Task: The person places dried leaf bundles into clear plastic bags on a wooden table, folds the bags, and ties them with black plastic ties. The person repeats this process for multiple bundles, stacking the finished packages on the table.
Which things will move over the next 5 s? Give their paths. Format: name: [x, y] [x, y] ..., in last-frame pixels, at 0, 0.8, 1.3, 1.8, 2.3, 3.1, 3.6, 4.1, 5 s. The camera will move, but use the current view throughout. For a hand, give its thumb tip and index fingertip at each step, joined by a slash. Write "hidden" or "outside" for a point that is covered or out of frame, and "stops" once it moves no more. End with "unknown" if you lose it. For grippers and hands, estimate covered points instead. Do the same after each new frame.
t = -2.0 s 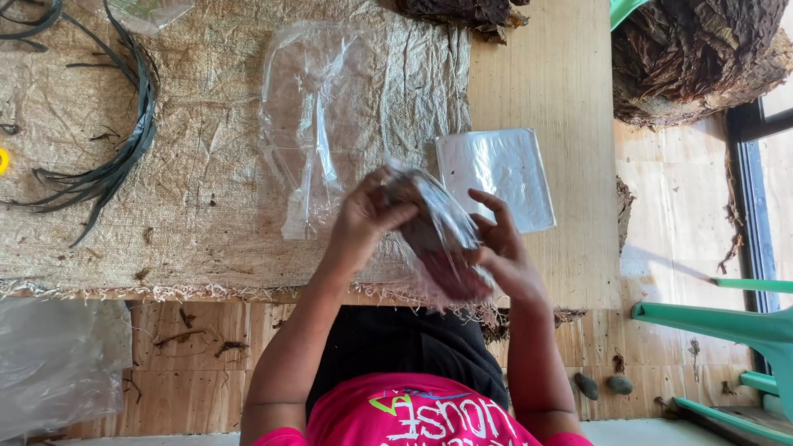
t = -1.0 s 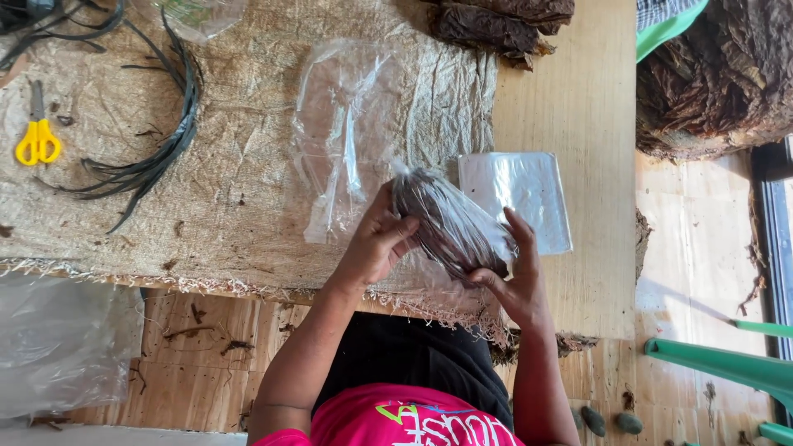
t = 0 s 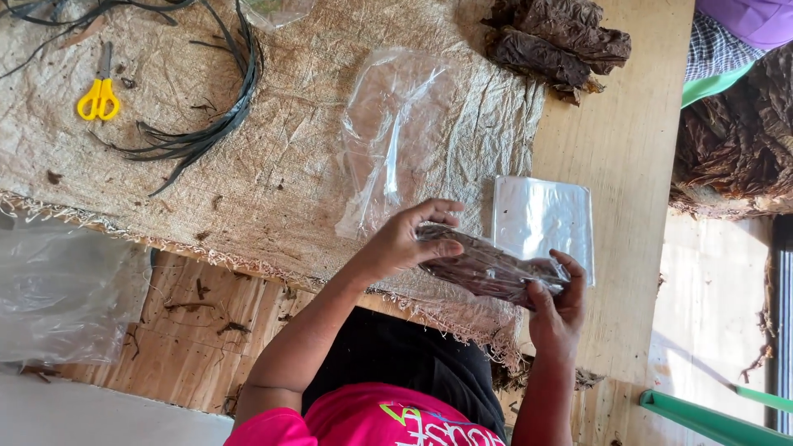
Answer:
plastic-wrapped leaf bundle: [491, 265] [513, 276] [513, 291] hidden hidden hidden hidden hidden hidden
crinkled clear plastic sheet: [396, 142] [396, 142] [396, 142] [396, 142] [396, 142] [396, 142] [392, 137] [393, 134] [436, 244]
left hand: [458, 258]/[462, 211] [457, 250]/[463, 241] [474, 297]/[486, 269] unknown
right hand: [534, 281]/[559, 253] [592, 283]/[577, 288] [594, 286]/[575, 271] [594, 279]/[565, 271] [562, 271]/[547, 269] [530, 266]/[567, 251] [525, 268]/[551, 250] [456, 264]/[464, 239] [476, 248]/[501, 232]

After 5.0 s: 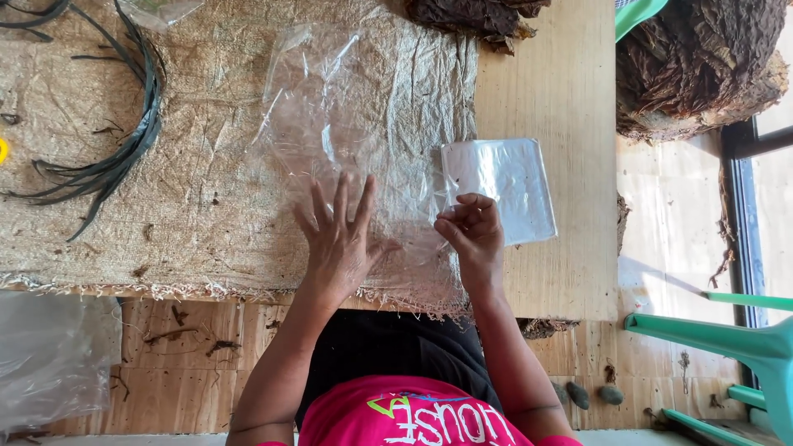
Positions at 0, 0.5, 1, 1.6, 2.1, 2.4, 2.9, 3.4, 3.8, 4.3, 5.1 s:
crinkled clear plastic sheet: [390, 229] [397, 262] [400, 238] [370, 234] [377, 224] [394, 220] [366, 171] [345, 152] [326, 136] [322, 119] [325, 104]
left hand: [401, 247]/[374, 181] [393, 235]/[378, 226] [333, 162]/[313, 163] [312, 190]/[308, 184] [305, 156]/[290, 176] [360, 178]/[363, 181] [321, 110]/[322, 118] [298, 96]/[288, 95] [309, 100]/[260, 33] [414, 189]/[410, 141] [392, 204]/[402, 139]
right hand: [435, 223]/[457, 202] [489, 244]/[480, 254] [513, 224]/[528, 221] [426, 274]/[453, 244] [499, 216]/[501, 209] [510, 247]/[560, 180] [439, 234]/[425, 209] [493, 198]/[502, 171] [472, 200]/[468, 184] [444, 184]/[444, 170] [461, 44]/outside

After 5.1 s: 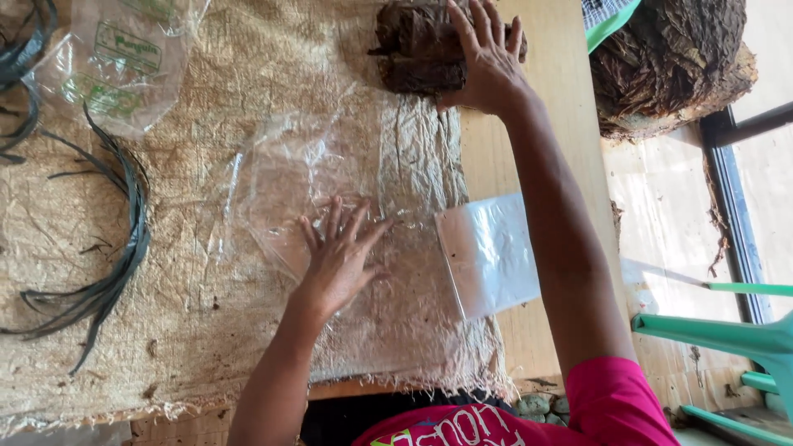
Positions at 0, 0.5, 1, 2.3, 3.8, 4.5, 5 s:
rolled dried leaf bundle: [440, 31] [441, 41] [508, 162] [485, 308] [535, 375] [530, 377] [524, 383]
rolled dried leaf bundle with ragged yellow tip: [428, 74] [442, 85] [497, 200] stops
crinkled clear plastic sheet: [310, 198] [306, 199] [324, 218] [309, 247] stops
left hand: [389, 277]/[391, 214] [389, 286]/[391, 228] [391, 292]/[396, 234] [476, 291]/[473, 284] [404, 311]/[404, 299] [429, 288]/[427, 282] [441, 311]/[443, 305]
right hand: [437, 110]/[454, 7] [440, 85]/[432, 16] [499, 177]/[494, 134] [474, 316]/[497, 266] [527, 332]/[512, 315] [519, 336]/[504, 318] [520, 341]/[503, 327]

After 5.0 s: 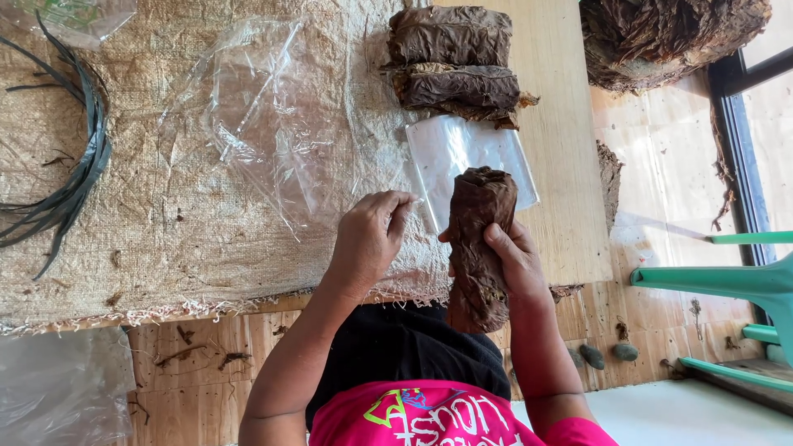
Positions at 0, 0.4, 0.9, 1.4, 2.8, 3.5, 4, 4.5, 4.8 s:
rolled dried leaf bundle: [480, 250] [487, 241] [476, 243] [493, 272] [491, 256] [462, 264] [455, 259] [441, 253] [432, 248]
clear plastic bag: hidden hidden hidden [467, 180] [436, 204] [434, 189] [436, 189] [426, 200] [424, 162]
left hand: [407, 208]/[410, 201] [421, 222]/[434, 219] [420, 227]/[421, 224] [444, 239]/[419, 236] [396, 204]/[398, 198] [416, 226]/[448, 186] [445, 259]/[476, 238] [450, 283]/[473, 266] [453, 272]/[477, 249]
right hand: [484, 227]/[469, 219] [496, 211]/[475, 205] [480, 216]/[467, 202] [503, 253]/[479, 223] [495, 246]/[487, 239] [457, 253]/[460, 215] [458, 248]/[453, 230] [449, 263]/[440, 246] [445, 255]/[440, 238]

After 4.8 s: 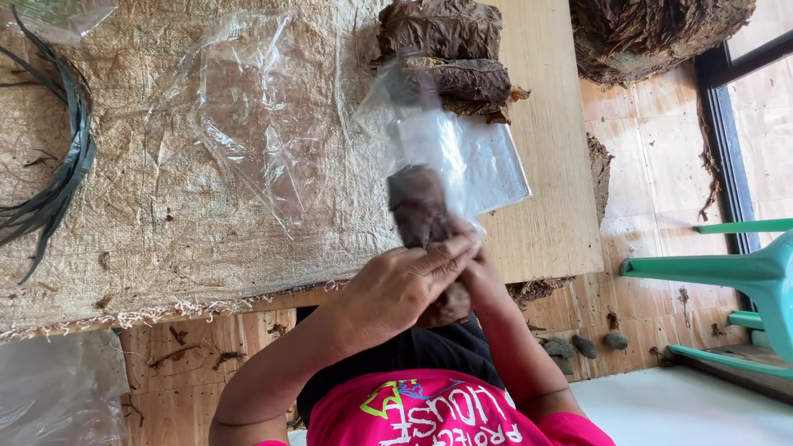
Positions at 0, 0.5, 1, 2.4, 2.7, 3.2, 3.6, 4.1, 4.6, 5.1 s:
rolled dried leaf bundle: [428, 242] [437, 230] [419, 228] [465, 213] [417, 252] [425, 221] [400, 247] [390, 247] [412, 241] [416, 244]
clear plastic bag: [419, 155] [424, 184] [395, 183] [486, 211] [418, 239] [442, 221] [417, 248] [409, 258] [430, 254] [416, 248]
left hand: [448, 265]/[472, 242] [442, 282]/[468, 257] [413, 253]/[451, 214] [442, 252]/[424, 210] [413, 191]/[376, 149] [448, 264]/[423, 227] [398, 228]/[389, 209] [401, 222]/[367, 183] [339, 222]/[341, 193] [359, 207]/[341, 167]
right hand: [441, 249]/[435, 232] [463, 246]/[459, 231] [415, 246]/[411, 211] [426, 253]/[423, 215] [408, 272]/[414, 211] [410, 248]/[418, 231] [395, 252]/[400, 208] [389, 263]/[392, 208] [410, 245]/[420, 212] [393, 249]/[400, 217]

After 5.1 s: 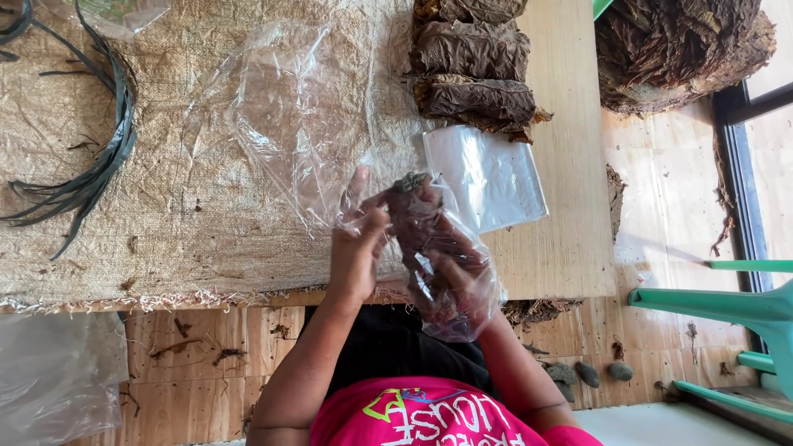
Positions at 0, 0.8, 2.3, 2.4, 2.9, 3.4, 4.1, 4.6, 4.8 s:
rolled dried leaf bundle: [434, 250] [430, 245] [411, 196] [421, 199] [492, 263] [446, 297] [416, 288] [414, 295] [417, 303]
clear plastic bag: [434, 254] [441, 257] [458, 203] [470, 206] [507, 261] [447, 304] [411, 292] [410, 301] [413, 308]
left hand: [382, 209]/[366, 171] [382, 212]/[382, 189] [383, 181]/[398, 177] [390, 188]/[398, 184] [457, 318]/[416, 191] [489, 278]/[471, 240] [456, 256]/[461, 255] [454, 281]/[463, 269] [462, 299]/[476, 271]
right hand: [411, 253]/[420, 223] [426, 247]/[435, 213] [527, 220]/[575, 174] [606, 224]/[607, 175] [610, 217]/[555, 168] [440, 197]/[413, 165] [469, 172]/[476, 153] [448, 258]/[425, 209] [420, 268]/[418, 261]

